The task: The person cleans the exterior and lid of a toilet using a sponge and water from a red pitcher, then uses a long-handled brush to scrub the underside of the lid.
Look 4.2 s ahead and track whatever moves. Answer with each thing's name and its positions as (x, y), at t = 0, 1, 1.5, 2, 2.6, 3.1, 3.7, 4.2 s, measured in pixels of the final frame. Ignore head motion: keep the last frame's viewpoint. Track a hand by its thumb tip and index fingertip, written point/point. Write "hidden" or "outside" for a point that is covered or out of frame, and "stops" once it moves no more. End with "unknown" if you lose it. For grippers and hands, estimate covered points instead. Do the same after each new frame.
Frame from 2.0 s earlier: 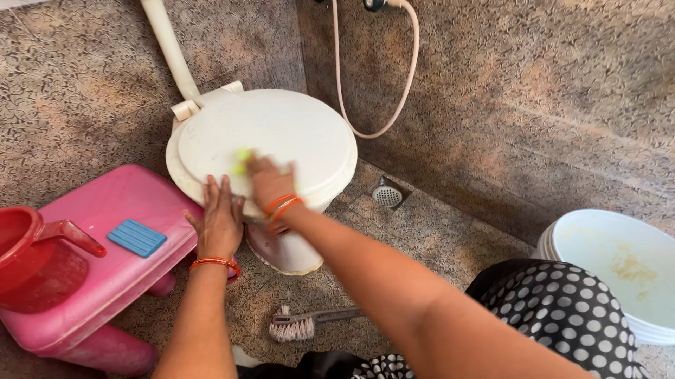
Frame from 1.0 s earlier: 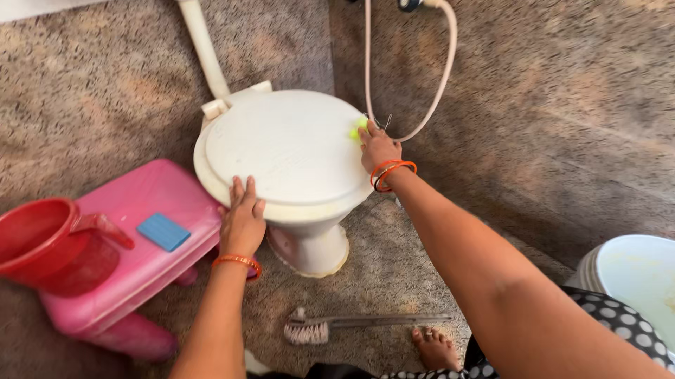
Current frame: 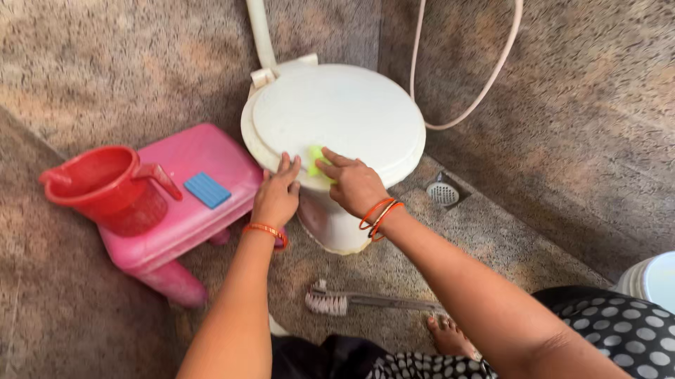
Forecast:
neon yellow-green sponge: (315, 161) (395, 112) (306, 131) (367, 129) (373, 129) (335, 137) (319, 163) (320, 153)
left hand: (297, 183)/(299, 155) (300, 182)/(306, 163) (305, 177)/(305, 161) (324, 193)/(300, 157) (318, 187)/(298, 153) (309, 177)/(294, 154) (316, 185)/(292, 153) (330, 180)/(301, 152)
right hand: (338, 188)/(318, 163) (399, 125)/(399, 113) (312, 150)/(308, 132) (372, 149)/(370, 125) (373, 151)/(372, 136) (348, 160)/(335, 144) (346, 196)/(323, 177) (336, 181)/(326, 163)

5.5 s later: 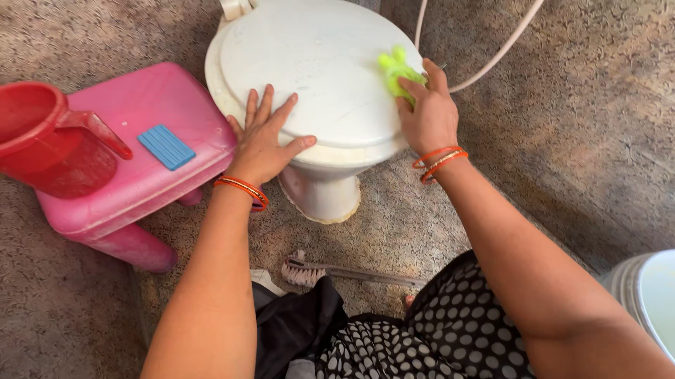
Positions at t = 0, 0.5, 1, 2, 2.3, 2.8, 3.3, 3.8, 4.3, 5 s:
neon yellow-green sponge: (399, 74) (399, 69) (373, 77) (378, 83) (325, 106) (318, 99) (346, 84) (430, 83) (439, 124) (446, 76)
left hand: (316, 142)/(295, 95) (315, 147)/(294, 97) (316, 147)/(296, 100) (296, 132)/(314, 117) (298, 128)/(314, 120) (299, 131)/(315, 125) (301, 127)/(316, 123) (303, 127)/(317, 126) (302, 126)/(315, 126) (371, 144)/(395, 111)
right hand: (394, 98)/(395, 75) (402, 99)/(402, 74) (376, 117)/(374, 88) (388, 118)/(386, 91) (354, 139)/(347, 112) (343, 133)/(332, 107) (366, 122)/(356, 96) (437, 108)/(437, 92) (447, 119)/(445, 111) (450, 92)/(457, 76)

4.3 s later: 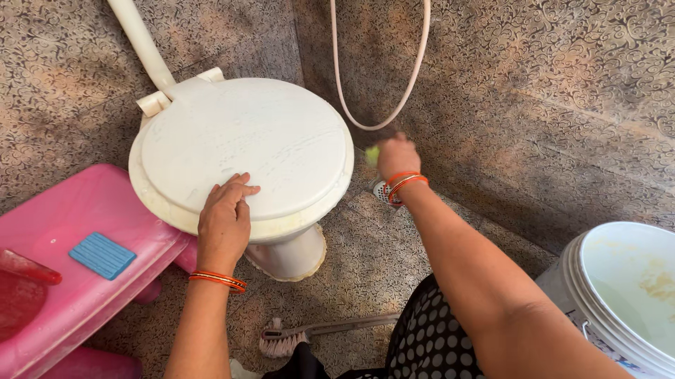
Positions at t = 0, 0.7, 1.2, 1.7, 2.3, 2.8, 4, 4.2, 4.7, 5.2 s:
neon yellow-green sponge: (372, 155) (362, 115) (390, 126) (392, 124) (363, 111) (358, 114) (300, 132) (329, 121) (322, 128) (328, 130)
left hand: (240, 198)/(253, 194) (310, 197)/(322, 163) (306, 182)/(300, 169) (309, 181)/(303, 168) (310, 185)/(304, 173) (313, 198)/(308, 186) (307, 211)/(304, 197) (304, 213)/(298, 195) (268, 224)/(258, 188) (271, 222)/(267, 192)
right hand: (377, 149)/(374, 142) (370, 128)/(371, 113) (390, 134)/(391, 131) (394, 138)/(390, 132) (375, 126)/(366, 113) (372, 122)/(366, 112) (325, 156)/(314, 135) (337, 148)/(334, 126) (334, 154)/(328, 135) (335, 155)/(330, 136)

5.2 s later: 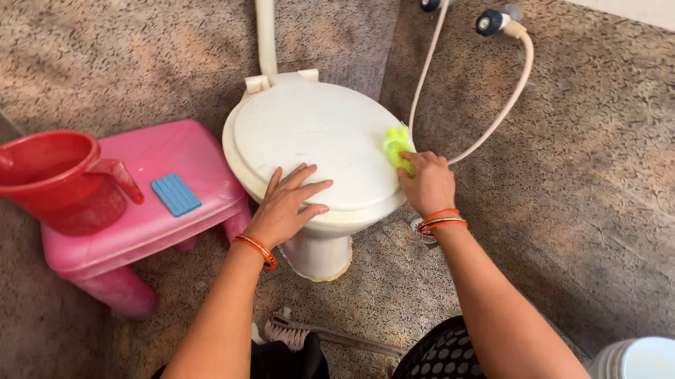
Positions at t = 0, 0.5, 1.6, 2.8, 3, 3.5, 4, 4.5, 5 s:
neon yellow-green sponge: (399, 148) (401, 139) (402, 134) (352, 141) (375, 133) (353, 137) (346, 142) (329, 144) (328, 145)
right hand: (398, 173)/(398, 155) (397, 164)/(398, 146) (401, 158)/(408, 142) (365, 174)/(359, 153) (387, 164)/(376, 146) (370, 170)/(357, 150) (364, 172)/(352, 155) (350, 182)/(336, 164) (345, 185)/(332, 165)

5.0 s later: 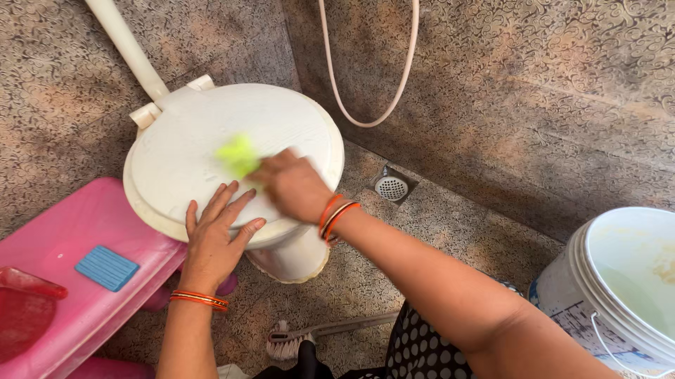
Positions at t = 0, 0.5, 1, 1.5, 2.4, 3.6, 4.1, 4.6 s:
neon yellow-green sponge: (239, 157) (281, 135) (301, 126) (309, 132) (231, 126) (195, 129) (309, 87) (272, 94)
left hand: (262, 223)/(253, 194) (259, 224)/(228, 186) (246, 226)/(215, 187) (249, 220)/(211, 184) (225, 207)/(204, 190) (219, 178)/(197, 176) (235, 197)/(198, 186) (234, 205)/(201, 187)
right hand: (274, 191)/(253, 176) (307, 169)/(289, 153) (322, 158)/(306, 145) (331, 166)/(316, 153) (251, 153)/(237, 149) (216, 152)/(201, 146) (306, 107)/(307, 111) (270, 106)/(276, 110)

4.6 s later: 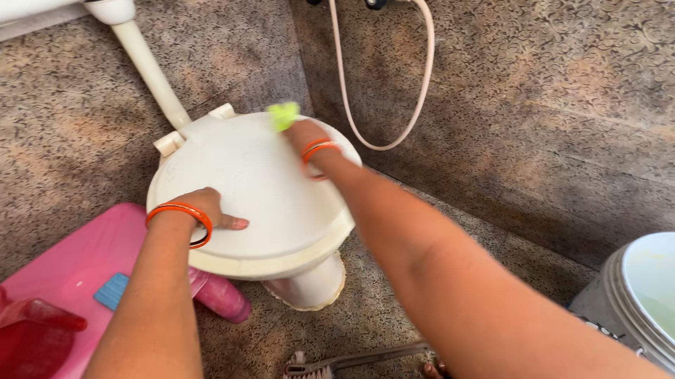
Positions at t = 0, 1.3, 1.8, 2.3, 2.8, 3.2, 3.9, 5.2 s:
neon yellow-green sponge: (283, 116) (210, 142) (260, 109) (272, 110) (208, 126) (229, 98) (227, 113) (211, 158)
left hand: (246, 230)/(213, 211) (258, 212)/(218, 207) (259, 208)/(221, 200) (245, 206)/(211, 191) (247, 207)/(212, 180) (251, 207)/(219, 189) (255, 208)/(223, 188) (238, 212)/(206, 183)
right hand: (281, 128)/(287, 131) (232, 151)/(223, 145) (268, 123)/(265, 124) (277, 121)/(279, 123) (230, 144)/(215, 138) (238, 119)/(228, 104) (234, 125)/(228, 118) (233, 177)/(221, 172)

